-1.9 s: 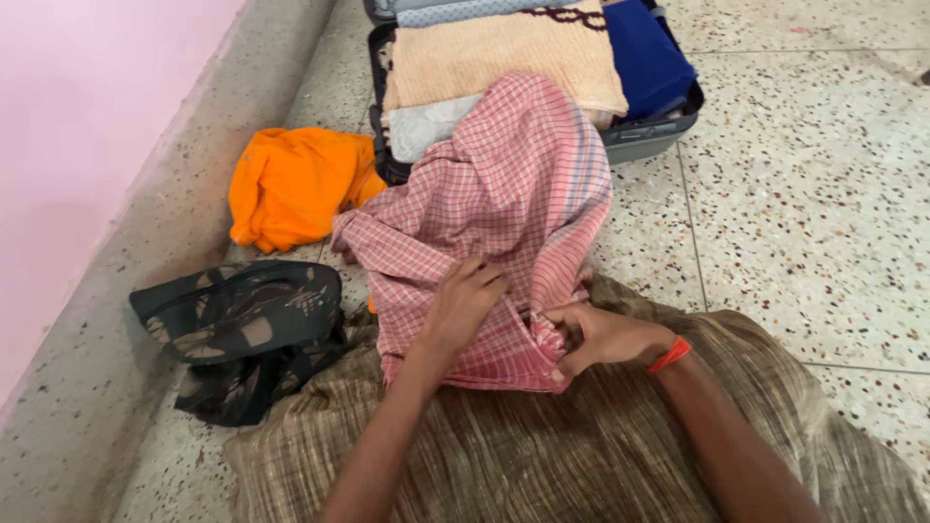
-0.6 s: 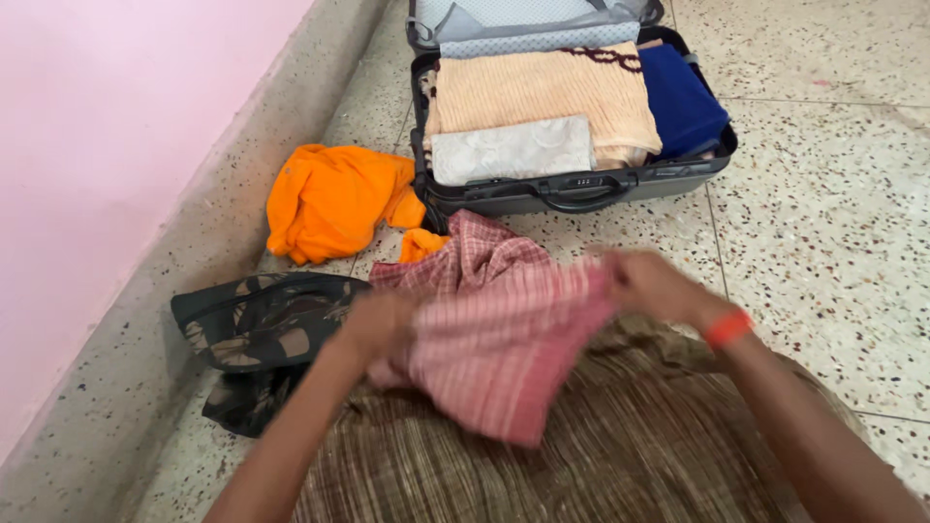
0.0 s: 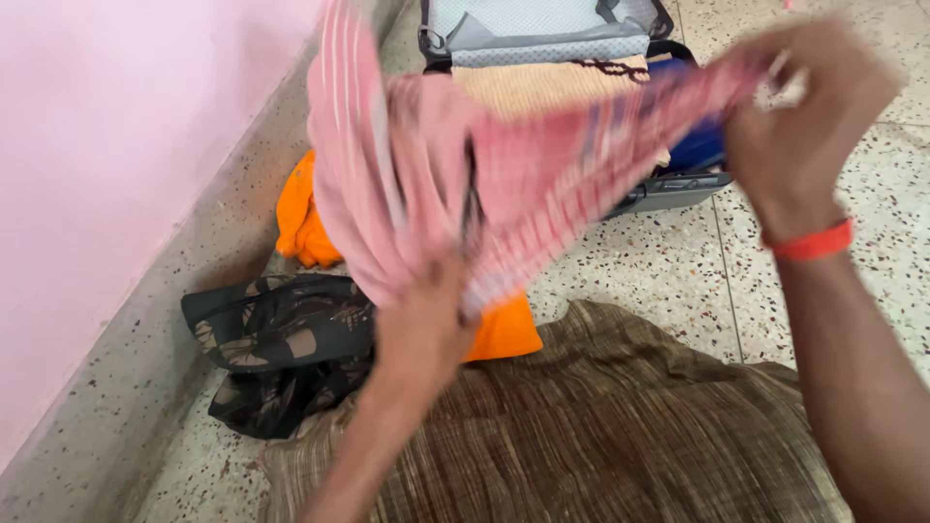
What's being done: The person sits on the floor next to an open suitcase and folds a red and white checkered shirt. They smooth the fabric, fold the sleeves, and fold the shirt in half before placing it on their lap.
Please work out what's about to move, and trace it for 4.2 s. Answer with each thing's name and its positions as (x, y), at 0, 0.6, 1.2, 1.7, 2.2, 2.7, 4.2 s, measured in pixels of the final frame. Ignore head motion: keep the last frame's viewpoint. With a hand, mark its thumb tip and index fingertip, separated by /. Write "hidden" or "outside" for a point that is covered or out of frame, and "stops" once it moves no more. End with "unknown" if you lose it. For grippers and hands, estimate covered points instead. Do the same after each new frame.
red and white checkered cloth: (465, 182) (469, 301) (510, 305) (521, 264) (497, 326) (517, 343) (512, 358)
left hand: (471, 321)/(451, 249) (525, 391)/(526, 348) (422, 380)/(434, 361) (148, 255)/(158, 263) (419, 276)/(420, 263) (486, 339)/(523, 291) (501, 464)/(482, 451)
right hand: (720, 81)/(706, 87) (678, 310)/(664, 303) (838, 248)/(824, 246) (846, 260)/(828, 246) (715, 406)/(690, 412) (753, 466)/(759, 482) (852, 385)/(845, 381)

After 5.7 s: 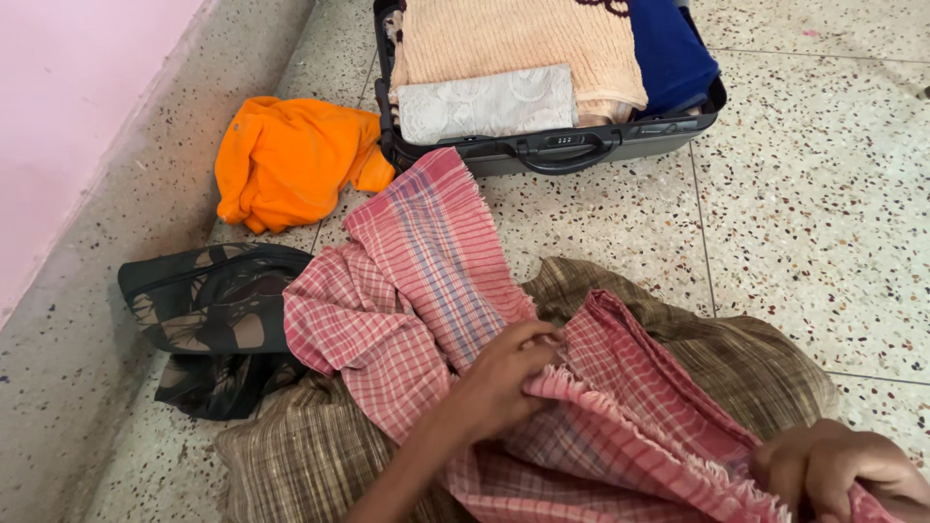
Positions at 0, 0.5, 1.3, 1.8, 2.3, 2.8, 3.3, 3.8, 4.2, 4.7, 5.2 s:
red and white checkered cloth: (472, 349) (477, 338) (485, 371) (485, 369) (487, 367) (488, 379) (490, 377) (499, 312) (501, 163) (466, 272) (461, 277)
left hand: (565, 404)/(562, 375) (548, 411)/(556, 396) (524, 437)/(537, 426) (523, 450)/(524, 440) (527, 417)/(525, 408) (524, 458)/(527, 441) (461, 475)/(466, 458) (372, 282)/(378, 278) (411, 265)/(416, 261) (481, 349)/(481, 340) (469, 351)/(444, 319)
right hand: (856, 496)/(837, 515) (860, 515)/(846, 506) (859, 349)/(843, 353) (866, 336)/(860, 331) (860, 350)/(853, 354) (851, 321)/(848, 305) (805, 343)/(792, 312) (708, 216)/(682, 198) (795, 153)/(766, 163) (706, 271)/(695, 254) (590, 340)/(582, 333)

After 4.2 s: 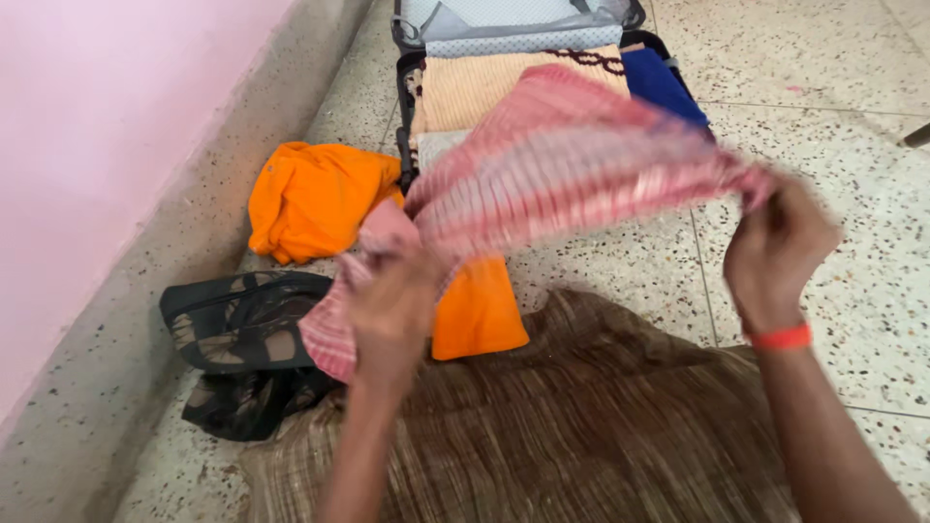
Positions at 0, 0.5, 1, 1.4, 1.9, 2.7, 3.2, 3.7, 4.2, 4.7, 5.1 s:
red and white checkered cloth: (509, 189) (477, 291) (473, 295) (467, 308) (473, 329) (469, 325) (469, 324) (467, 324) (473, 322) (489, 319) (468, 292)
left hand: (432, 274)/(436, 271) (492, 359)/(492, 351) (480, 363)/(457, 333) (552, 403)/(554, 386) (585, 447)/(597, 427) (595, 450)/(605, 434) (593, 451)/(604, 437) (595, 454)/(603, 440) (595, 458)/(608, 443) (590, 430)/(599, 412) (524, 361)/(514, 351)
right hand: (759, 181)/(736, 190) (698, 291)/(687, 275) (593, 356)/(585, 349) (573, 349)/(559, 355) (557, 280)/(579, 288) (554, 280)/(571, 297) (565, 266)/(569, 266) (561, 264)/(578, 254) (569, 248)/(575, 230) (606, 255)/(606, 242) (529, 405)/(493, 332)

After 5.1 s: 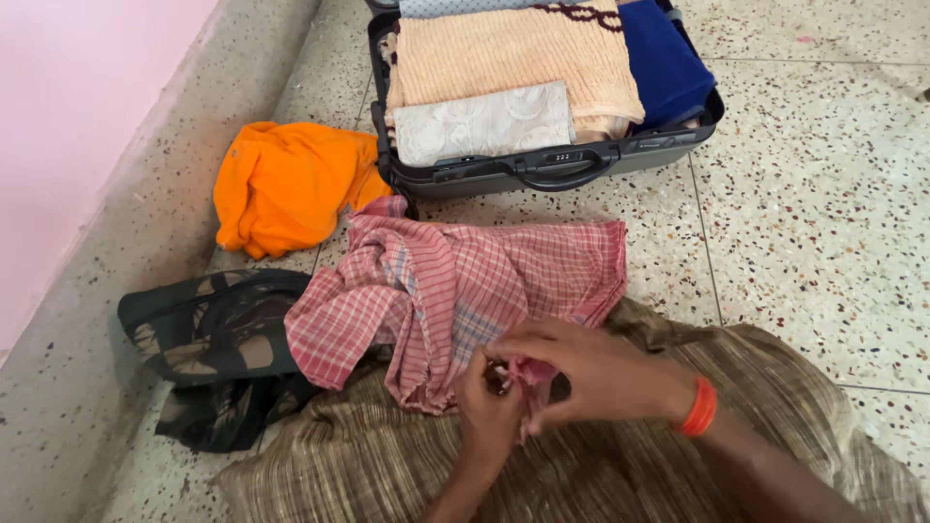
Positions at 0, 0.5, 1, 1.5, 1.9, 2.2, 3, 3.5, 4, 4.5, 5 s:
red and white checkered cloth: (458, 298) (458, 311) (483, 301) (493, 309) (503, 299) (500, 317) stops
left hand: (523, 369)/(512, 358) (554, 399)/(527, 353) (465, 376)/(470, 334) (476, 406)/(481, 386) (415, 405)/(414, 396) (436, 421)/(439, 412) (555, 389)/(568, 370) (520, 364)/(528, 354) (526, 385)/(522, 371) (513, 356)/(521, 348) (448, 336)/(452, 338)
right hand: (529, 433)/(486, 349) (598, 314)/(592, 310) (794, 257)/(801, 239) (851, 265)/(860, 267) (869, 271)/(879, 261) (869, 266)/(870, 258) (846, 272)/(856, 260) (850, 272)/(859, 261) (832, 269)/(846, 261) (835, 267)/(844, 258) (840, 270)/(854, 255)

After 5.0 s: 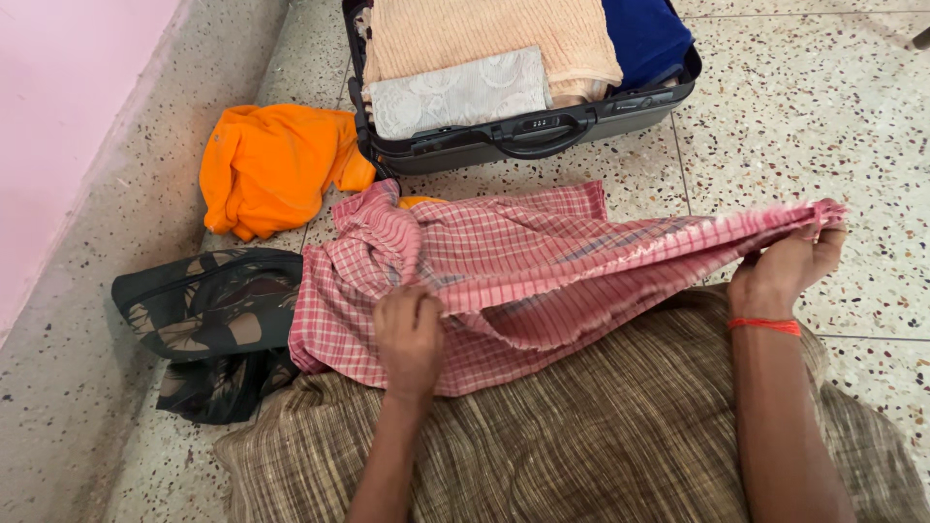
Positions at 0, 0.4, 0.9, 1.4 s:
left hand: (430, 299)/(434, 301) (464, 302)/(466, 297) (503, 320)/(492, 305) (494, 327)/(486, 310)

